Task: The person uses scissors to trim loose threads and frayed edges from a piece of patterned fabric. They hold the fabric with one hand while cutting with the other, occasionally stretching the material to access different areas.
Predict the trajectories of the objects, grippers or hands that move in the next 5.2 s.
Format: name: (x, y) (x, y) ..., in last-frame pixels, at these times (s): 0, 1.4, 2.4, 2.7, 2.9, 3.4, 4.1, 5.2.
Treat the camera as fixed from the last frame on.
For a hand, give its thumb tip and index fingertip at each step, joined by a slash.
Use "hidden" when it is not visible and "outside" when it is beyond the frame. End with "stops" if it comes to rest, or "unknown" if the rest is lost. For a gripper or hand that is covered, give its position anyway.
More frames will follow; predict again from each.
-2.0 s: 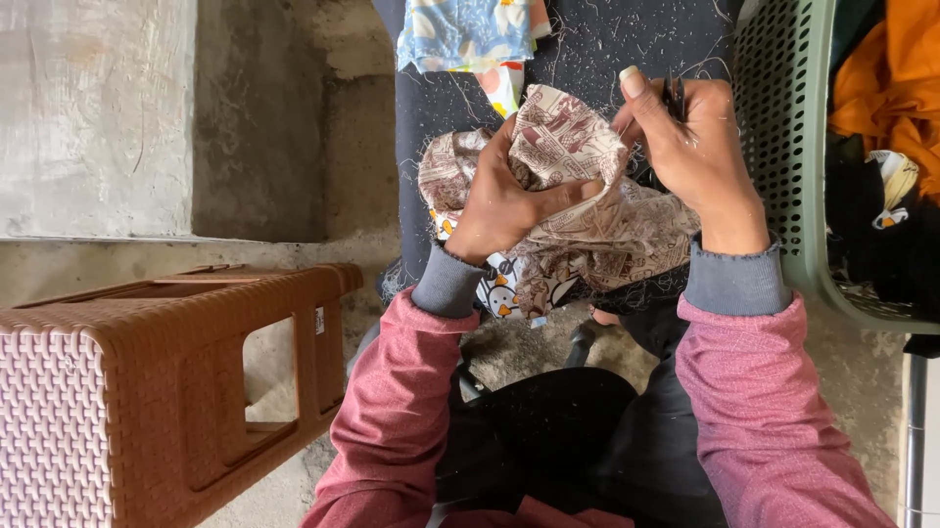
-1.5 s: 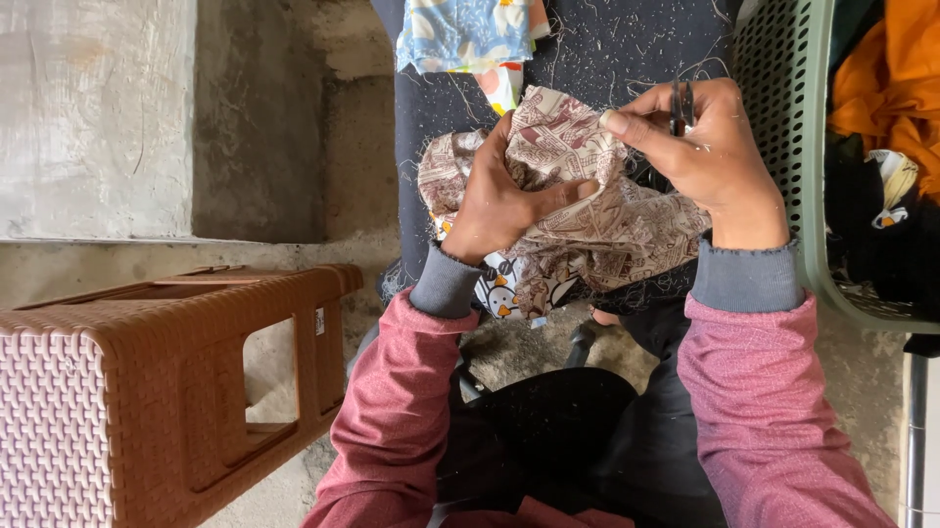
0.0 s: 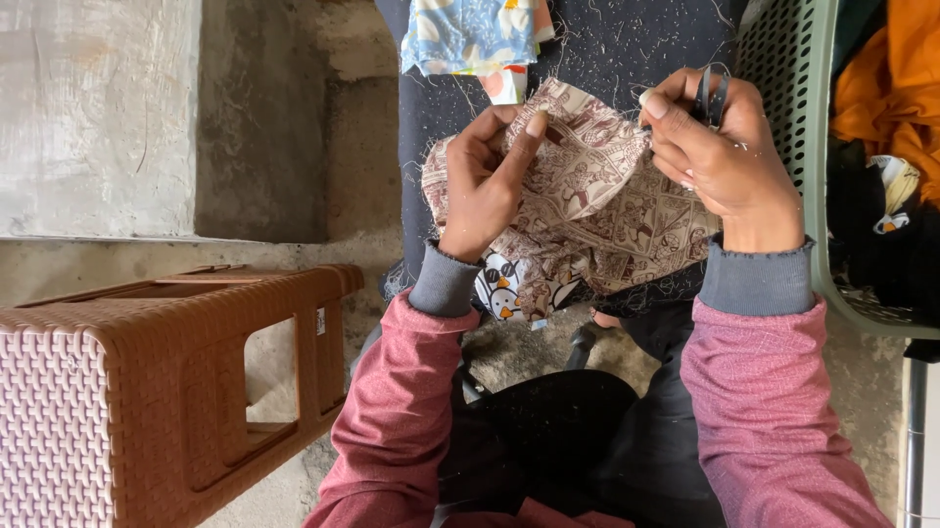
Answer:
brown and cream patterned fabric: (585, 188) (576, 203) (575, 203) (574, 203) (573, 203) (574, 204) (571, 204) (580, 203)
black thread snips: (709, 103) (673, 131) (666, 128) (669, 128) (669, 128) (684, 136) (648, 140) (680, 118)
left hand: (542, 126)/(544, 126) (527, 112)/(533, 116) (564, 129)/(573, 128) (562, 127)/(569, 123) (561, 126)/(569, 119) (537, 115)/(546, 116) (516, 103)/(525, 103) (572, 163)/(563, 163)
right hand: (643, 104)/(649, 126) (605, 146)/(589, 134) (589, 137)/(590, 146) (592, 141)/(590, 147) (599, 149)/(594, 153) (611, 174)/(614, 173) (573, 180)/(583, 152) (605, 105)/(607, 120)

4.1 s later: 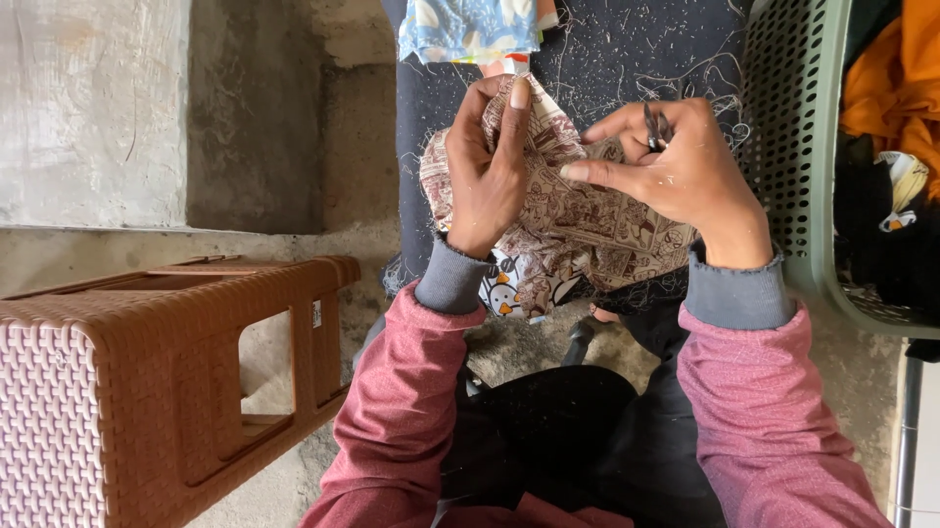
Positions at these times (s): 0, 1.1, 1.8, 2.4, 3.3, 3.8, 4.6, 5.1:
brown and cream patterned fabric: (576, 198) (585, 197) (596, 204) (607, 219) (598, 208) stops
black thread snips: (656, 132) (692, 109) (732, 82) (806, 55) (701, 118) (746, 76) (895, 37) (689, 109)
left hand: (521, 92)/(529, 92) (577, 156)/(567, 155) (616, 182)/(604, 189) (623, 216)/(638, 225) (602, 180)/(618, 156) (604, 186)/(599, 151) (592, 192)/(565, 213) (600, 178)/(559, 203)
right hand: (577, 173)/(588, 144) (614, 95)/(615, 110) (668, 62)/(663, 81) (744, 34)/(741, 51) (604, 140)/(616, 135) (673, 64)/(676, 90) (836, 2)/(850, 34) (622, 115)/(639, 140)

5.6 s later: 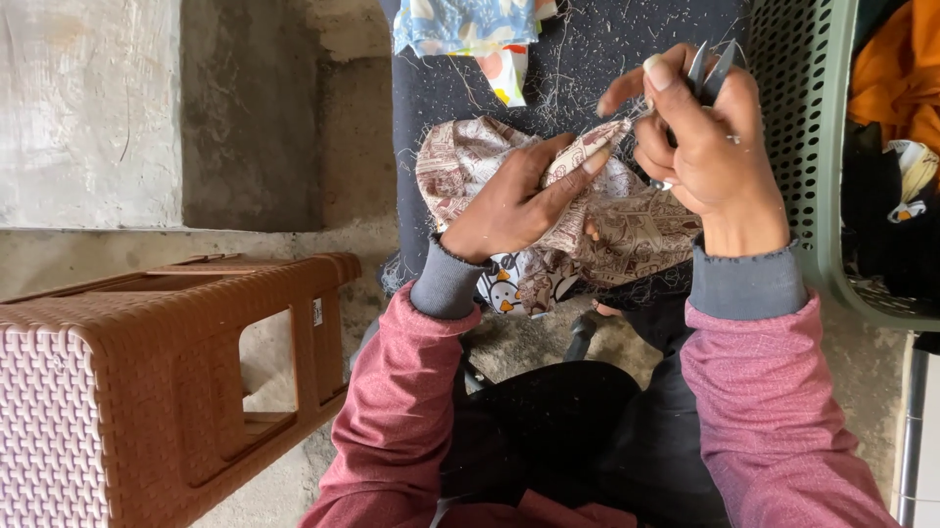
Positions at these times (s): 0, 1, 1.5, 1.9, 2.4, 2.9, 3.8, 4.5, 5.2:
brown and cream patterned fabric: (595, 202) (586, 197) (581, 176) (578, 164) (582, 144) (623, 183) (646, 185) (605, 176) (571, 200)
black thread snips: (705, 81) (677, 103) (682, 107) (754, 81) (851, 48) (852, 54) (857, 60) (830, 80) (652, 157)
left hand: (598, 171)/(583, 193) (574, 164)/(589, 170) (494, 114)/(480, 106) (464, 126)/(475, 86) (434, 81)/(428, 85) (489, 153)/(476, 104) (591, 187)/(587, 205) (488, 122)/(498, 147) (541, 140)/(537, 158)
right hand: (651, 70)/(649, 96) (632, 129)/(593, 76) (603, 146)/(623, 137) (678, 94)/(697, 114) (776, 40)/(815, 35) (772, 58)/(791, 75) (784, 48)/(833, 53) (747, 79)/(767, 96) (573, 152)/(579, 142)

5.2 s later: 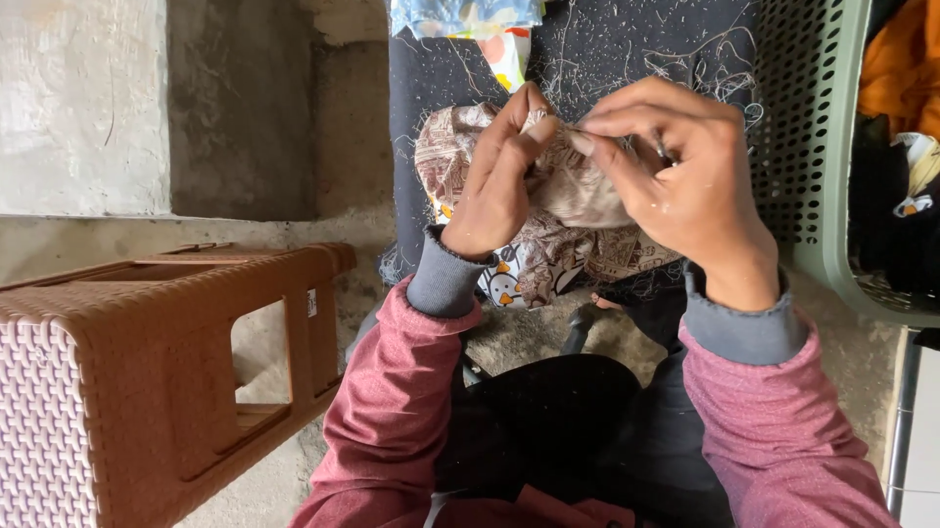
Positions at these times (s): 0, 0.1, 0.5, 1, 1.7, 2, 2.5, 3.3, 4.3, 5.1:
brown and cream patterned fabric: (576, 191) (579, 199) (577, 186) (585, 187) (600, 193) (599, 195) (586, 170) (621, 177) (649, 220) (618, 211)
black thread snips: (662, 147) (686, 140) (713, 107) (757, 83) (899, 61) (836, 43) (740, 110) (848, 123) (870, 206) (885, 191)
left hand: (546, 128)/(542, 147) (557, 167)/(554, 132) (609, 197)/(592, 106) (628, 194)/(603, 176) (624, 207)/(612, 196) (579, 145)/(568, 165) (497, 88)/(479, 132) (538, 122)/(528, 69) (605, 174)/(596, 200) (510, 153)/(494, 176)
right hand: (579, 141)/(585, 130) (587, 140)/(591, 133) (627, 112)/(621, 129) (679, 75)/(687, 91) (908, 15)/(895, 36) (715, 69)/(743, 3) (659, 153)/(667, 146) (705, 139)/(724, 146) (716, 229)/(727, 215) (753, 229)/(767, 214)

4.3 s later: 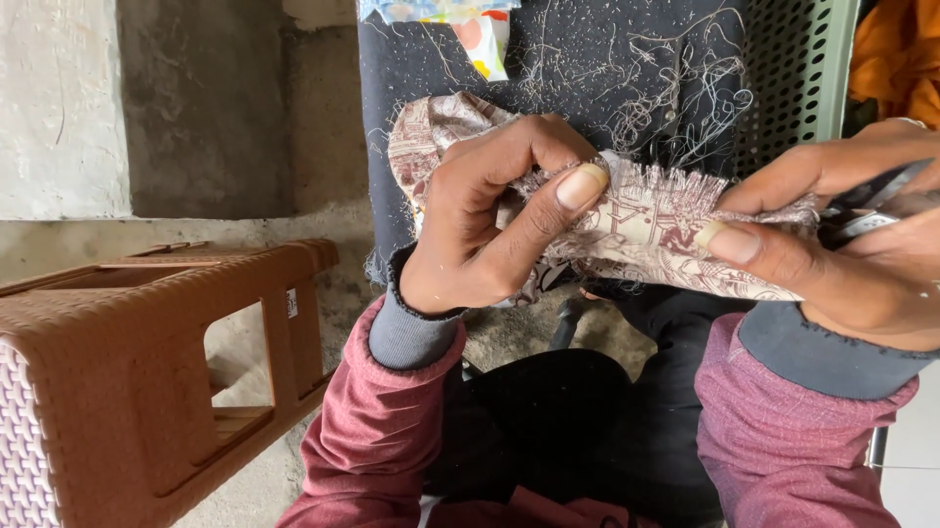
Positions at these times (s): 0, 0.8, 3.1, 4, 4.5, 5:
brown and cream patterned fabric: (639, 220) (605, 208) (554, 263) (563, 239) (602, 243) (602, 238)
black thread snips: (874, 201) (885, 182) hidden (837, 256) (835, 221) (789, 222)
left hand: (590, 175)/(581, 202) (487, 149)/(470, 175) (443, 185)/(459, 206) (623, 294)/(585, 163) (585, 230)/(605, 235) (567, 212)/(596, 213)
right hand: (709, 227)/(720, 211) (746, 223)/(760, 207) (845, 132)/(797, 89) (661, 232)/(661, 237) (685, 173)/(667, 170) (777, 257)/(753, 133)

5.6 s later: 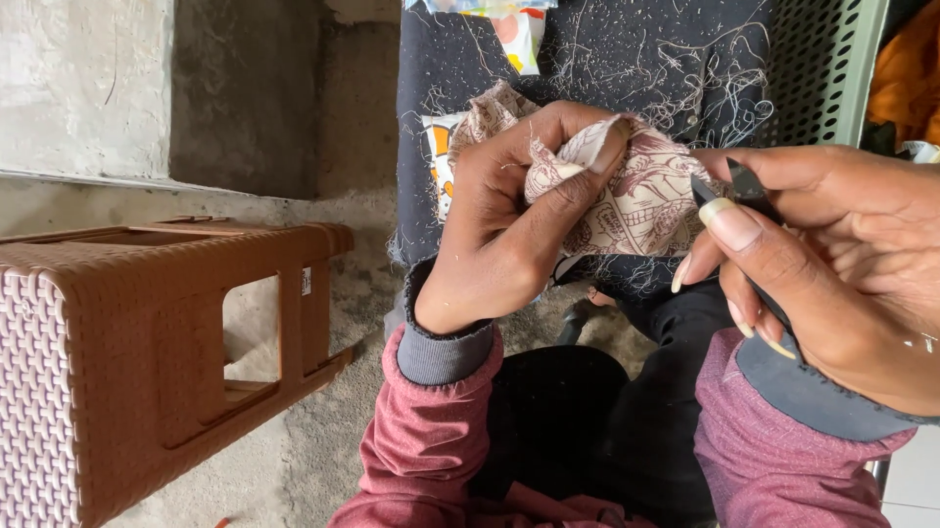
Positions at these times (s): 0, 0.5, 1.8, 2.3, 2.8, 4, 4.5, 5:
brown and cream patterned fabric: (620, 191) (615, 190) (620, 207) (617, 198) (608, 189) (600, 196) (603, 216) (611, 214)
black thread snips: (746, 213) (746, 212) (788, 174) (801, 187) (802, 191) (740, 206) (745, 187) (796, 159)
left hand: (599, 156)/(627, 159) (592, 187)/(643, 150) (595, 198)/(636, 147) (591, 150)/(603, 170) (657, 219)/(614, 228) (647, 207)/(650, 178) (617, 221)/(651, 177) (633, 225)/(644, 180)
right hand: (725, 214)/(692, 165) (731, 209)/(710, 180) (696, 216)/(689, 173) (699, 180)/(690, 215) (697, 190)/(680, 199) (696, 212)/(688, 234) (696, 190)/(702, 217) (779, 106)/(740, 126)

